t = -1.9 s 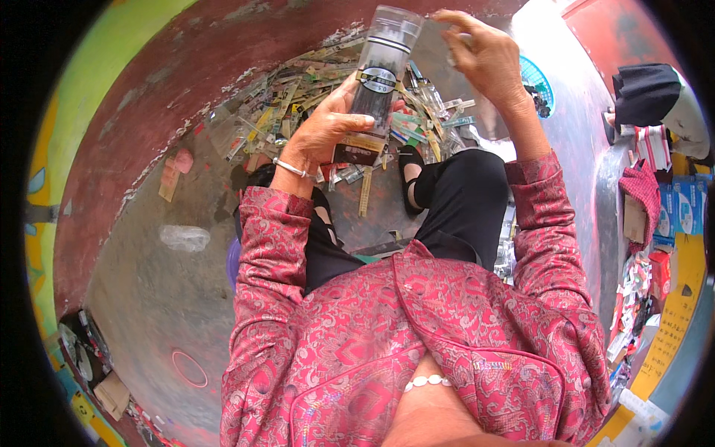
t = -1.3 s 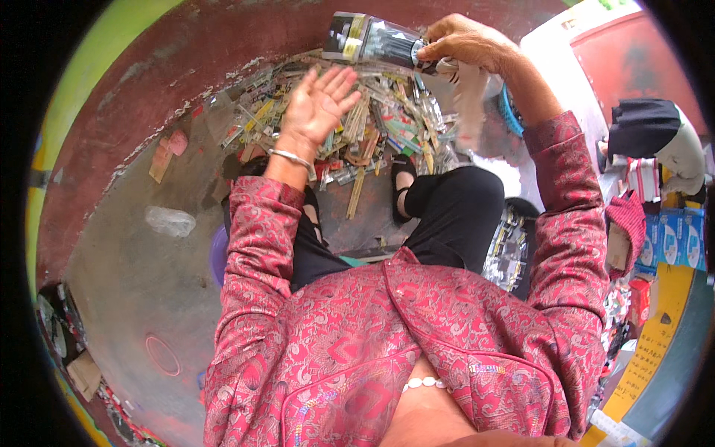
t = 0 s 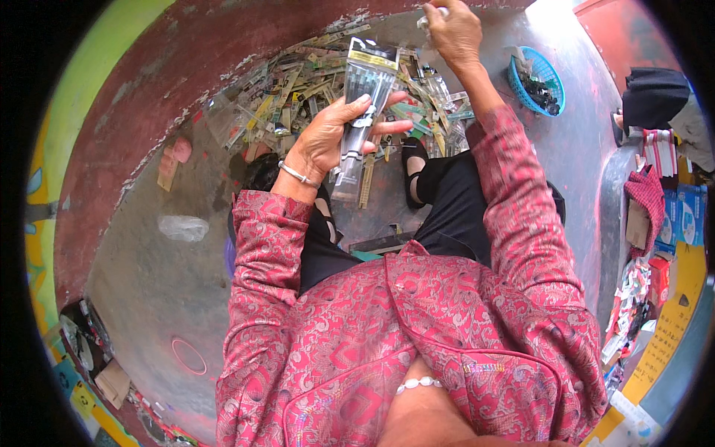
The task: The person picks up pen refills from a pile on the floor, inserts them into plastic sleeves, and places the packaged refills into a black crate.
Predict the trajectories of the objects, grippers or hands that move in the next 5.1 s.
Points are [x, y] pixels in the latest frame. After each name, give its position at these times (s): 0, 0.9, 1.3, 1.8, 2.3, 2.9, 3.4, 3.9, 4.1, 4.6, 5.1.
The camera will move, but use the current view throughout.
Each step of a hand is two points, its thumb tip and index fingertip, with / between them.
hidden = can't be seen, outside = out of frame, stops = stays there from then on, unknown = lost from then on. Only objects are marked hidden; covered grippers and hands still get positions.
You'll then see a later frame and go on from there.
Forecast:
clear pack of black pen refills: [361, 114] [431, 69] [536, 102] [544, 272] [526, 267] [506, 269] [497, 266] [496, 273] [496, 273] hidden hidden
white wiping cloth: [430, 19] [454, 137] [507, 161] [540, 292] [520, 288] [498, 292] hidden hidden hidden hidden [549, 204]
left hand: [370, 96]/[393, 88] [461, 39]/[467, 40] [568, 109]/[553, 115] [495, 88]/[488, 91] [401, 102]/[405, 105] [376, 109]/[379, 109] [366, 108]/[371, 108] [361, 113]/[372, 119] [367, 116]/[376, 124] [371, 119]/[380, 122] [317, 88]/[328, 84]
right hand: [422, 8]/[422, 7] [475, 77]/[454, 86] [536, 126]/[521, 117] [558, 275]/[554, 273] [533, 279]/[528, 275] [503, 274]/[500, 274] [499, 271]/[500, 262] [493, 280]/[492, 280] [485, 282]/[484, 282] [493, 275]/[492, 275] [552, 183]/[548, 186]

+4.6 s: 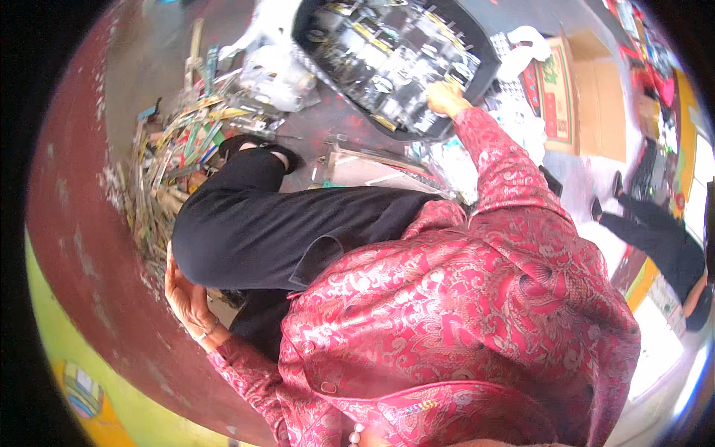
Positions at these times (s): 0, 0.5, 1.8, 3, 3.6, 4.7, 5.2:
white wiping cloth: hidden [342, 5] hidden [188, 167] [185, 156] [210, 149] [231, 152]
bunch of blue and white refill sleeves: hidden hidden hidden hidden [150, 173] [166, 154] [189, 157]
left hand: [169, 264]/[176, 243] [151, 299]/[149, 280] [151, 331]/[150, 321] [150, 323]/[148, 314] [149, 324]/[146, 314] [147, 314]/[145, 305] [146, 307]/[144, 299]
right hand: [430, 100]/[431, 99] outside [179, 227]/[178, 215] [199, 199]/[196, 199] [169, 168]/[167, 162] [183, 159]/[191, 147] [212, 160]/[210, 154]

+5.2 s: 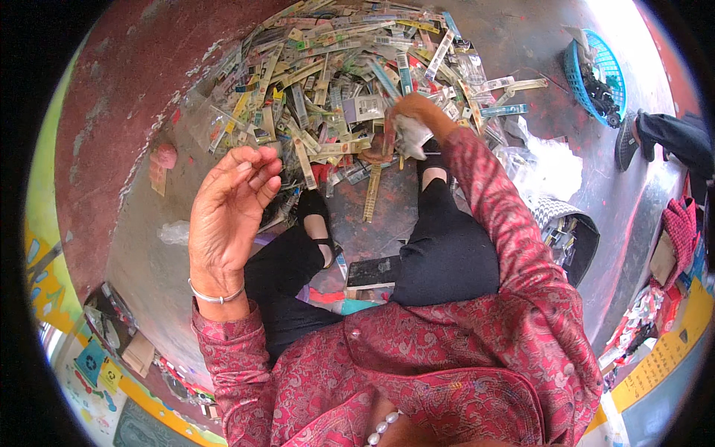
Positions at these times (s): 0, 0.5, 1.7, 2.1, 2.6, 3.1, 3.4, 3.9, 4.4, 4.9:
white wiping cloth: [411, 135] [404, 111] [395, 105] [460, 98] [385, 219] [380, 212] [395, 193] [370, 232] [381, 227] [390, 249]
bunch of blue and white refill sleeves: [393, 80] [390, 61] [375, 54] [447, 52] [315, 174] [303, 164] [311, 152] [279, 167] [280, 161] [259, 162]
left hand: [244, 160]/[255, 148] [251, 163]/[264, 153] [246, 167]/[254, 157] [240, 153]/[250, 127] [291, 178]/[337, 145] [280, 139]/[313, 122] [272, 126]/[307, 111] [231, 124]/[263, 111] [260, 150]/[289, 109] [244, 132]/[252, 104]
right hand: [398, 114]/[401, 106] [392, 82]/[403, 85] [382, 82]/[392, 83] [435, 72]/[436, 68] [311, 190]/[318, 162] [310, 180]/[326, 155] [331, 145]/[345, 143] [319, 199]/[326, 182] [327, 175]/[334, 169] [335, 207]/[351, 195]

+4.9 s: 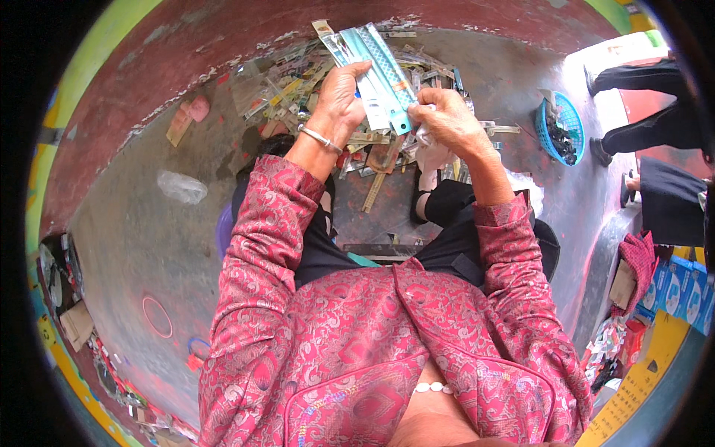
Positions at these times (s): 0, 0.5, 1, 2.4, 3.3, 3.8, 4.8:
white wiping cloth: [432, 153] [434, 156] [391, 96] [476, 125] [468, 105] [466, 58] [428, 161]
bunch of blue and white refill sleeves: [372, 80] [371, 86] [367, 85] [372, 89] [400, 114] [403, 120] [380, 81]
left hand: [371, 63]/[378, 55] [380, 67]/[385, 60] [385, 71]/[392, 70] [388, 68]/[389, 64] [415, 112]/[413, 99] [408, 123]/[412, 105] [383, 64]/[389, 65]
right hand: [414, 111]/[415, 117] [415, 110]/[414, 119] [390, 92]/[396, 78] [494, 94]/[483, 75] [469, 56]/[474, 59] [453, 56]/[463, 48] [398, 120]/[407, 130]

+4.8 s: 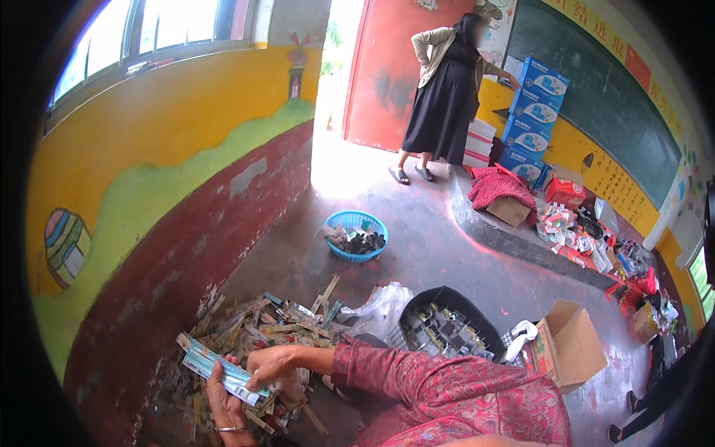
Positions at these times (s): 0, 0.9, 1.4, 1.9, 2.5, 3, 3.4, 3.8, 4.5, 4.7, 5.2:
white wiping cloth: [290, 387] [279, 387] [279, 370] [282, 385] [285, 386] [286, 381] [282, 382] [286, 383] [273, 353] [277, 299] [243, 325]
bunch of blue and white refill sleeves: [223, 372] [218, 358] [216, 375] [219, 363] [217, 362] [221, 357] [223, 353] [224, 358] [267, 371] [264, 359] [259, 367]
left hand: [215, 360]/[219, 354] [225, 361]/[222, 339] [216, 361]/[222, 350] [208, 359]/[228, 346] [219, 357]/[236, 353] [228, 363]/[232, 348] [229, 363]/[237, 345] [237, 365]/[242, 346] [278, 378]/[277, 359] [279, 382]/[279, 360] [271, 379]/[271, 360]
right hand: [251, 387]/[264, 383] [246, 370]/[248, 370] [247, 356]/[254, 364] [248, 378]/[258, 382] [252, 387]/[256, 376] [250, 372]/[255, 377] [246, 372]/[252, 380] [250, 376]/[254, 380] [237, 321]/[226, 312] [265, 271]/[262, 266] [242, 314]/[233, 302]

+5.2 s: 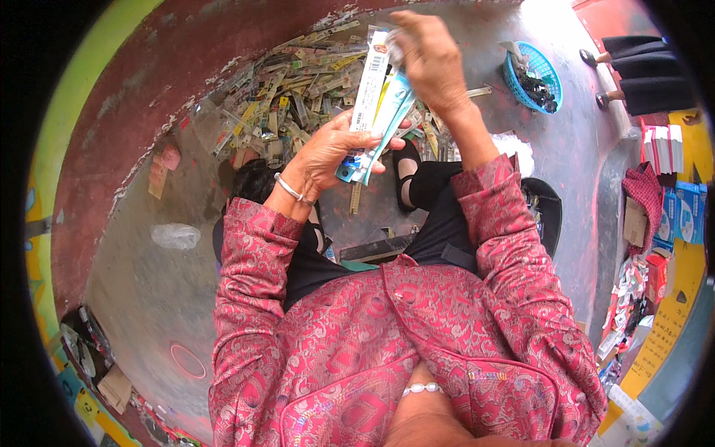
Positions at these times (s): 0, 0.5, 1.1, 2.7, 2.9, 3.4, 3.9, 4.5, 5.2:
white wiping cloth: [395, 50] [403, 117] [392, 125] [441, 44] [416, 95] [381, 104] [386, 100] [420, 43] [429, 87]
bunch of blue and white refill sleeves: [377, 108] [359, 107] [367, 114] [351, 128] [346, 121] [347, 118] [340, 115] [364, 123] [373, 130]
left hand: [384, 134]/[396, 111] [350, 124]/[376, 113] [388, 141]/[393, 132] [363, 147]/[370, 142] [356, 131]/[368, 130] [373, 137]/[373, 127] [363, 130]/[367, 116] [372, 151]/[380, 131] [375, 164]/[384, 149]
right hand: [405, 38]/[406, 17] [371, 77]/[360, 92] [355, 96]/[366, 96] [448, 21]/[447, 23] [384, 61]/[378, 75] [356, 91]/[358, 87] [372, 71]/[370, 72] [412, 24]/[410, 14] [396, 50]/[391, 60]

